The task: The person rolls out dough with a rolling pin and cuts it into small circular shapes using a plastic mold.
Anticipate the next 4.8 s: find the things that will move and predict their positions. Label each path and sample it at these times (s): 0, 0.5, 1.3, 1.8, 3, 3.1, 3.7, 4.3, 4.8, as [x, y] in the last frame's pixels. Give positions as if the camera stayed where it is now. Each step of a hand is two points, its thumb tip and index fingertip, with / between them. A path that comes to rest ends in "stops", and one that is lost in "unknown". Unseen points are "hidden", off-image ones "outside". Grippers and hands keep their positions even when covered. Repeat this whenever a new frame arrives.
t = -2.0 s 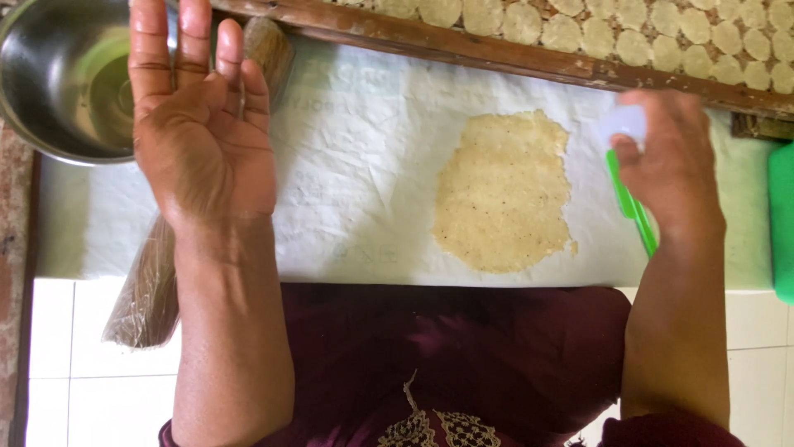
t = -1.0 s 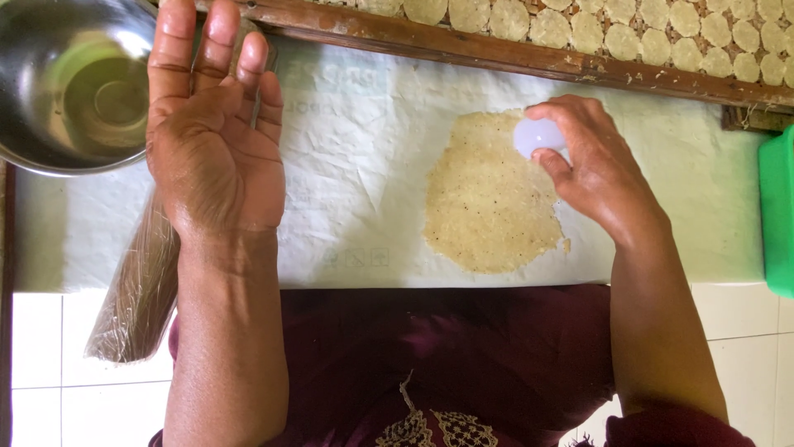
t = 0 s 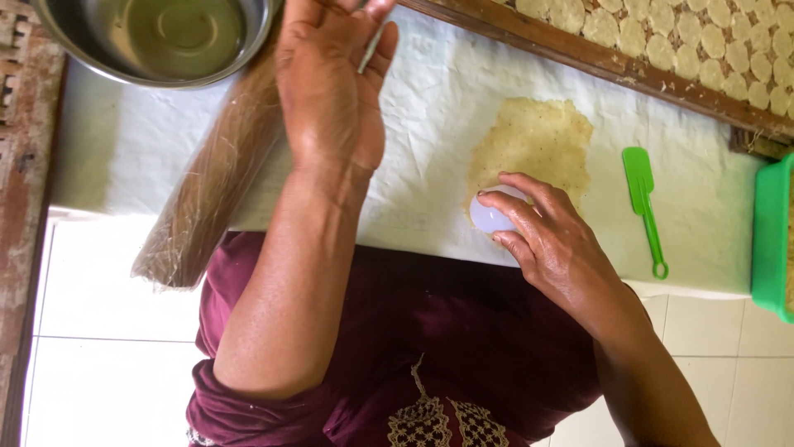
small translucent white round plastic mold: [495, 210] [494, 210] [497, 220] [494, 219] [538, 235] [537, 233] [536, 229] [536, 235] [544, 231]
left hand: [362, 8]/outside [366, 17]/outside [383, 36]/outside [387, 31]/outside [385, 45]/outside [387, 45]/outside stops
right hand: [497, 237]/[484, 200] [495, 232]/[484, 196] [496, 240]/[492, 195] [488, 238]/[495, 192] [542, 255]/[538, 213] [540, 255]/[536, 213] [534, 252]/[532, 210] [536, 255]/[536, 211] [554, 247]/[552, 210]

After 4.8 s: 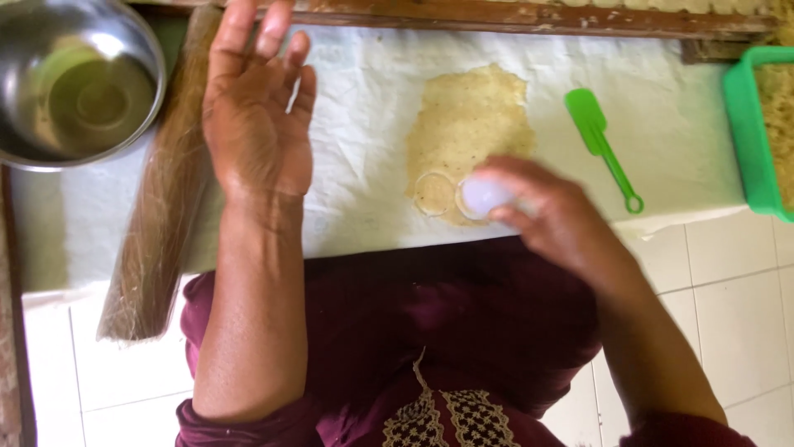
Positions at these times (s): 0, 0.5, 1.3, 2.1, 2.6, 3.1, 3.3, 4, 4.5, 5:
small translucent white round plastic mold: [485, 194] [535, 178] [519, 189] [523, 186] [536, 145] [435, 151] [429, 149] [433, 155] [479, 114] [477, 154]
left hand: [273, 57]/outside [267, 54]/outside [261, 53]/outside [277, 61]/outside [273, 55]/outside [278, 53]/outside [278, 50]/outside [285, 60]/outside [283, 55]/outside [289, 57]/outside
right hand: [498, 207]/[487, 172] [539, 196]/[536, 152] [519, 205]/[508, 163] [530, 198]/[520, 160] [538, 159]/[538, 115] [439, 171]/[418, 128] [433, 171]/[414, 127] [429, 170]/[410, 129] [476, 138]/[465, 100] [480, 174]/[464, 128]

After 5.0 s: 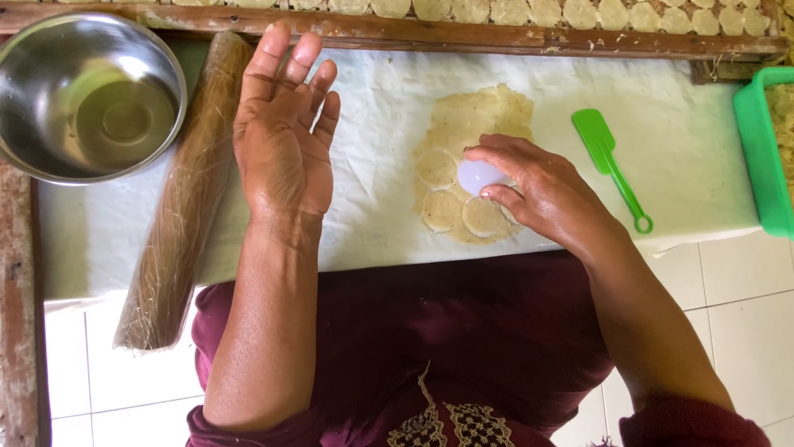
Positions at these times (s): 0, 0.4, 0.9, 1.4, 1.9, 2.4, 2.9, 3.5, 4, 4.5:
small translucent white round plastic mold: [480, 175] [480, 175] [478, 178] [482, 177] [533, 155] [519, 167] [514, 165] [519, 167] [523, 168] [575, 111]
left hand: [303, 91]/[279, 29] [302, 90]/[281, 30] [303, 92]/[283, 35] [305, 91]/[285, 35] [301, 96]/[281, 43] [302, 101]/[281, 42] [304, 101]/[282, 40] [308, 100]/[287, 42] [310, 94]/[292, 36] [286, 94]/[267, 42]
right hand: [483, 194]/[467, 151] [482, 195]/[463, 157] [480, 198]/[464, 155] [481, 190]/[469, 154] [528, 173]/[522, 135] [516, 186]/[510, 143] [512, 183]/[504, 141] [511, 184]/[501, 146] [518, 183]/[508, 143] [569, 129]/[575, 81]

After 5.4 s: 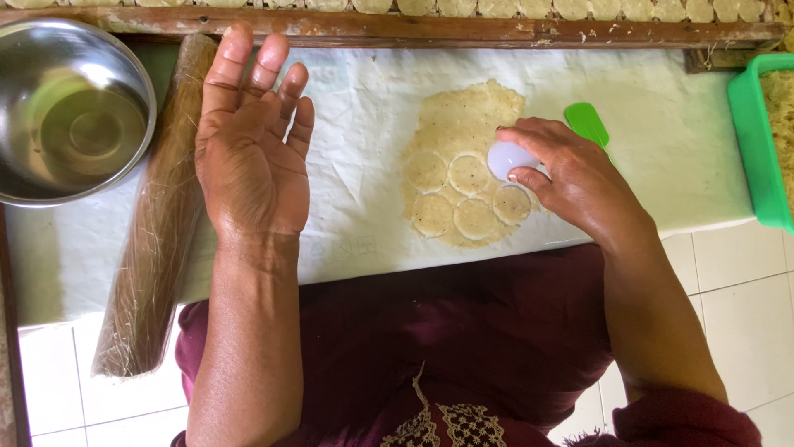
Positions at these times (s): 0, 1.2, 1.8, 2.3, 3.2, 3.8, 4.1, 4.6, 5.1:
small translucent white round plastic mold: [510, 159] [514, 157] [511, 161] [511, 165] [579, 117] [446, 136] [437, 133] [439, 137] [439, 140]
left hand: [268, 97]/[238, 32] [273, 92]/[247, 28] [277, 92]/[252, 32] [274, 92]/[253, 34] [233, 94]/[202, 29] [240, 88]/[208, 21] [248, 89]/[213, 21] [248, 89]/[216, 21] [249, 93]/[223, 31]
right hand: [509, 178]/[500, 132] [512, 169]/[500, 130] [507, 177]/[498, 139] [509, 181]/[498, 146] [579, 134]/[582, 83] [447, 153]/[428, 112] [440, 150]/[418, 108] [440, 156]/[419, 114] [439, 156]/[418, 116]

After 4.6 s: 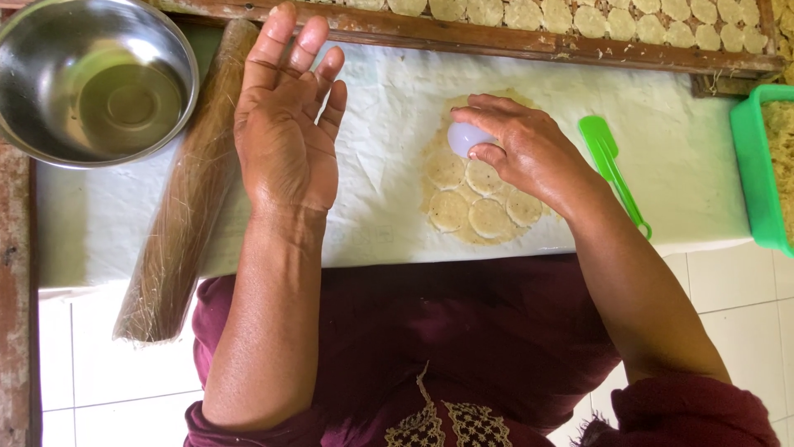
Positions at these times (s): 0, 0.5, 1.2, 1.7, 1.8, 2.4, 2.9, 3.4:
small translucent white round plastic mold: [470, 137] [468, 140] [469, 140] [465, 140] [473, 139] [535, 117] [511, 132] [508, 125]
left hand: [306, 77]/[283, 13] [306, 82]/[287, 23] [313, 79]/[295, 25] [317, 82]/[298, 24] [316, 81]/[297, 23] [314, 78]/[296, 26] [315, 80]/[297, 26] [319, 74]/[299, 15]
right hand: [470, 155]/[453, 114] [467, 155]/[450, 117] [466, 155]/[452, 117] [465, 154]/[450, 118] [470, 149]/[453, 115] [537, 130]/[530, 96] [509, 145]/[499, 105] [501, 141]/[489, 105]

